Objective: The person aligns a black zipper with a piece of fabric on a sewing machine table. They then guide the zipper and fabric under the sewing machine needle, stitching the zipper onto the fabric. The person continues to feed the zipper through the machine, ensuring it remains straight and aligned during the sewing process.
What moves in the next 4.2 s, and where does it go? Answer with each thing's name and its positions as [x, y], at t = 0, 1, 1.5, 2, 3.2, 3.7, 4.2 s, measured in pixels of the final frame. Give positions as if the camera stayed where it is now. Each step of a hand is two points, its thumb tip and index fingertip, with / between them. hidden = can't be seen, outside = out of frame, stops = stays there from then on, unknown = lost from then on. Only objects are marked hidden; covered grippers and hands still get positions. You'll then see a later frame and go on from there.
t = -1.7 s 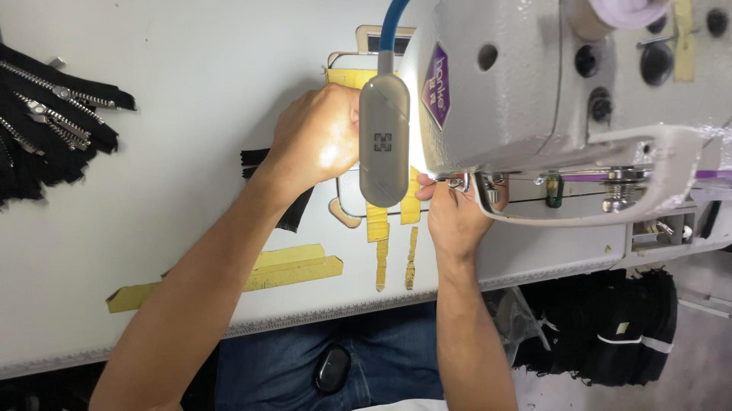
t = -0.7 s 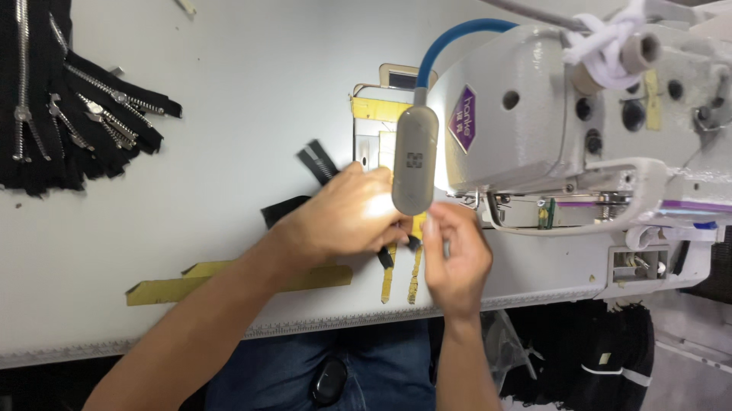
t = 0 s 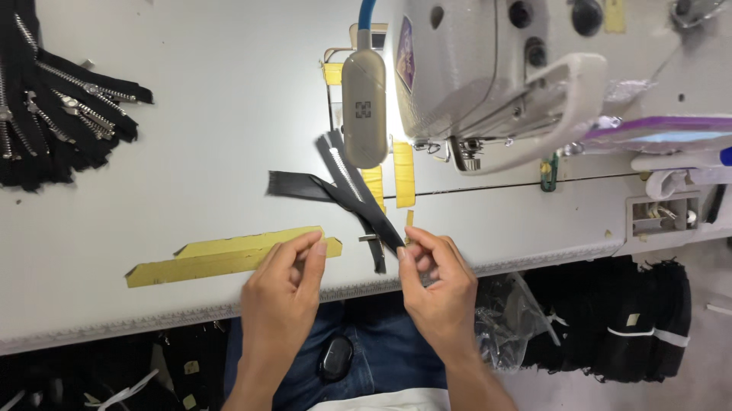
black zipper with metal teeth: [356, 196] [377, 206] [379, 216] [369, 205] [365, 204] [375, 211] [377, 209]
black fabric strip: [341, 198] [387, 200] [388, 191] [385, 203] [402, 204] [392, 210] [389, 217]
left hand: [320, 250]/[322, 240] [376, 184]/[371, 184] [374, 167]/[395, 166] [359, 166]/[361, 133] [376, 205]/[373, 180] [383, 215]/[374, 182] [380, 215]/[369, 190]
right hand: [404, 252]/[405, 232] [405, 269]/[404, 257] [391, 207]/[391, 202] [388, 196]/[396, 181] [403, 173]/[404, 165] [390, 172]/[395, 179] [385, 167]/[400, 176]

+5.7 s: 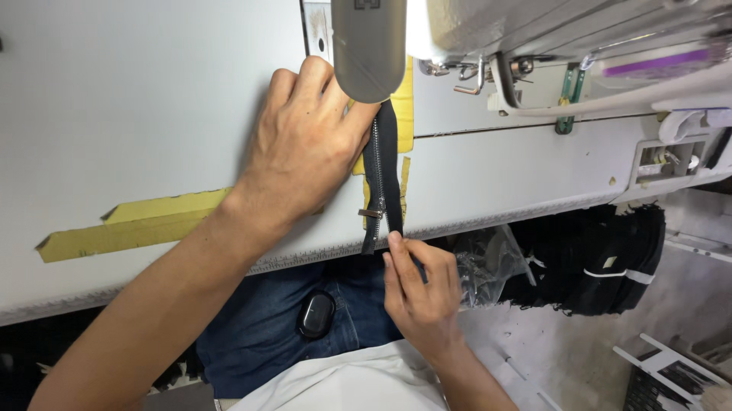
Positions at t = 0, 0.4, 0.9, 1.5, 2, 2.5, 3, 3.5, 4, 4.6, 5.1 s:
black zipper with metal teeth: [375, 166] [374, 165] [377, 163] [377, 155] [381, 156] [387, 155] [379, 158] [379, 156] [381, 161] [372, 148] [373, 147]
left hand: [358, 98]/[362, 106] [341, 98]/[363, 103] [354, 107]/[358, 115] [365, 118]/[359, 117] [381, 71]/[353, 67] [385, 70]/[367, 58] [362, 101]/[357, 109] [379, 92]/[388, 67] [372, 123]/[377, 97] [368, 107]/[350, 106] [365, 100]/[348, 102]
right hand: [390, 251]/[393, 236] [391, 253]/[394, 238] [419, 214]/[424, 187] [395, 131]/[399, 112] [389, 128]/[388, 114] [400, 124]/[392, 102] [390, 125]/[382, 102] [388, 128]/[382, 113] [389, 125]/[383, 109] [393, 108]/[383, 88] [394, 108]/[383, 91]

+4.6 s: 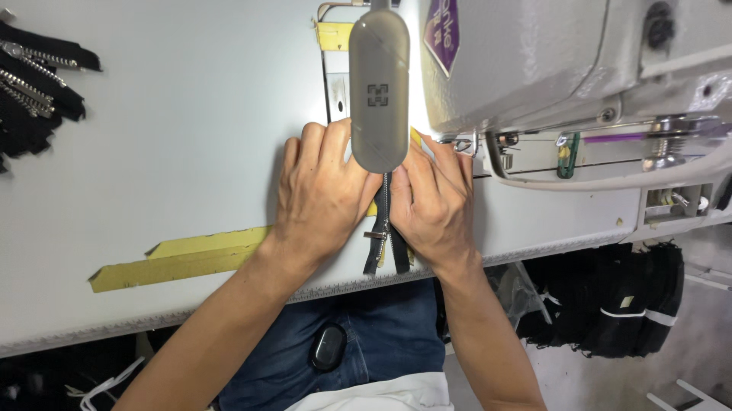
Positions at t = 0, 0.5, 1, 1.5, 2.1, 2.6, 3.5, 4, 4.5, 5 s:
black zipper with metal teeth: [384, 194] [385, 193] [384, 191] [384, 194] [383, 190] [393, 191] [389, 189] [386, 179] [394, 175] [420, 160]
black fabric strip: [392, 211] [392, 206] [392, 204] [391, 205] [394, 192] [400, 194] [401, 180] [401, 157] [407, 152] [425, 159]
left hand: [381, 160]/[365, 158] [378, 154]/[364, 155] [383, 157]/[367, 158] [380, 154]/[368, 153] [381, 152]/[370, 144] [394, 151]/[386, 131] [382, 147]/[368, 140] [379, 151]/[363, 149] [389, 147]/[392, 134] [394, 149]/[410, 145]
right hand: [403, 160]/[395, 144] [404, 160]/[394, 145] [401, 159]/[392, 142] [402, 158]/[391, 144] [415, 155]/[409, 139] [403, 160]/[398, 144] [402, 169]/[415, 156] [408, 176]/[409, 157] [411, 182]/[406, 158] [426, 182]/[419, 162]

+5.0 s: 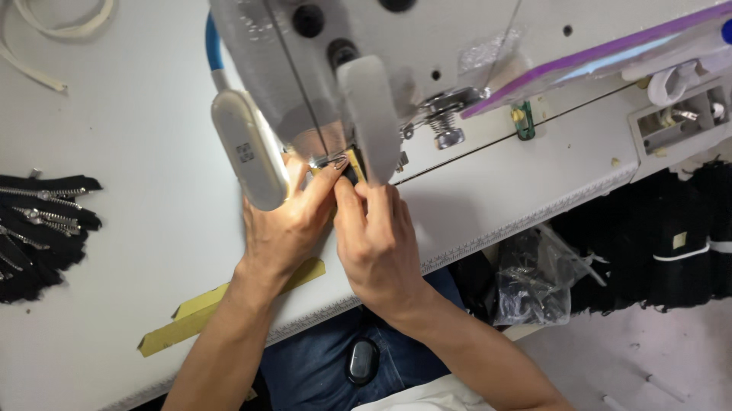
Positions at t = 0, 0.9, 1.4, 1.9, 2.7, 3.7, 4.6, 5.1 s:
black zipper with metal teeth: [348, 177] [356, 211] [338, 208] [338, 206] [337, 208] stops
black fabric strip: [352, 175] [366, 211] [350, 205] [350, 203] [348, 204] [342, 201] [348, 201] [343, 203]
left hand: [328, 173]/[338, 167] [335, 169]/[332, 164] [314, 179]/[298, 179] [305, 180]/[301, 168] [316, 181]/[306, 182] [301, 175]/[295, 175] [316, 179]/[308, 173] [309, 181]/[309, 178]
right hand: [354, 195]/[341, 181] [358, 157]/[351, 152] [355, 162]/[338, 161] [366, 169]/[352, 170] [353, 172]/[334, 171] [349, 167]/[328, 162] [351, 169]/[329, 168] [349, 175]/[330, 172]

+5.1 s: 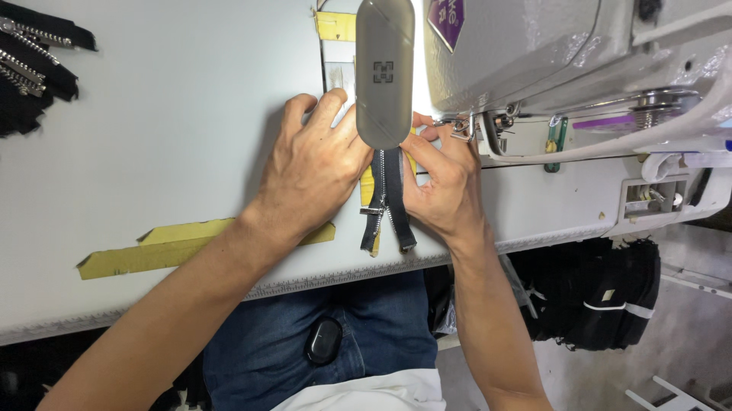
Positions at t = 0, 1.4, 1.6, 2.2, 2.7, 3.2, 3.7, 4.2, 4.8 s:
black zipper with metal teeth: [381, 171] [398, 175] [398, 178] [392, 170] [393, 173] [386, 186] [392, 181] [386, 188] [381, 165]
black fabric strip: [393, 172] [410, 179] [411, 182] [400, 173] [401, 176] [404, 190] [411, 186] [408, 187] [387, 161]
left hand: [370, 138]/[368, 134] [397, 157]/[394, 145] [393, 171]/[395, 153] [390, 171]/[389, 152] [384, 164]/[388, 147] [340, 149]/[351, 154] [369, 139]/[393, 129] [345, 154]/[385, 132] [364, 140]/[359, 149]
right hand: [408, 146]/[391, 137] [414, 233]/[413, 219] [422, 231]/[419, 220] [402, 238]/[400, 224] [403, 238]/[397, 225] [419, 240]/[418, 224] [423, 243]/[424, 228] [419, 237]/[424, 223] [398, 162]/[401, 179]

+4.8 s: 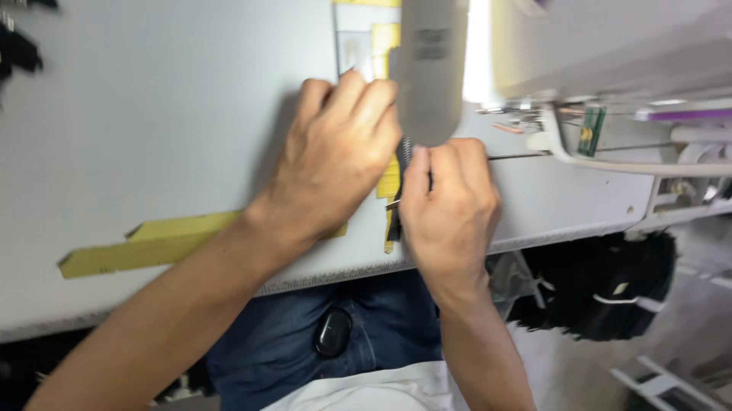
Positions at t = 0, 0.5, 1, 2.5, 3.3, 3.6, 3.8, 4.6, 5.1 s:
black zipper with metal teeth: [405, 152] [384, 166] [414, 167] [413, 163] [405, 158] [405, 157] [406, 160] [415, 164] [417, 165]
black fabric strip: [412, 148] [412, 134] [425, 169] [433, 165] [424, 162] [424, 162] [424, 165] [430, 171] [431, 172]
left hand: [387, 122]/[380, 133] [371, 98]/[378, 120] [417, 123]/[412, 133] [371, 125]/[362, 132] [392, 111]/[373, 127] [396, 116]/[377, 120] [402, 115]/[378, 108] [386, 119]/[402, 108] [420, 117]/[394, 94]
right hand: [424, 149]/[427, 168] [430, 143]/[427, 126] [419, 200]/[420, 180] [457, 131]/[432, 110] [427, 140]/[413, 130] [423, 142]/[413, 126] [426, 142]/[414, 119] [447, 152]/[424, 122] [443, 149]/[426, 121]

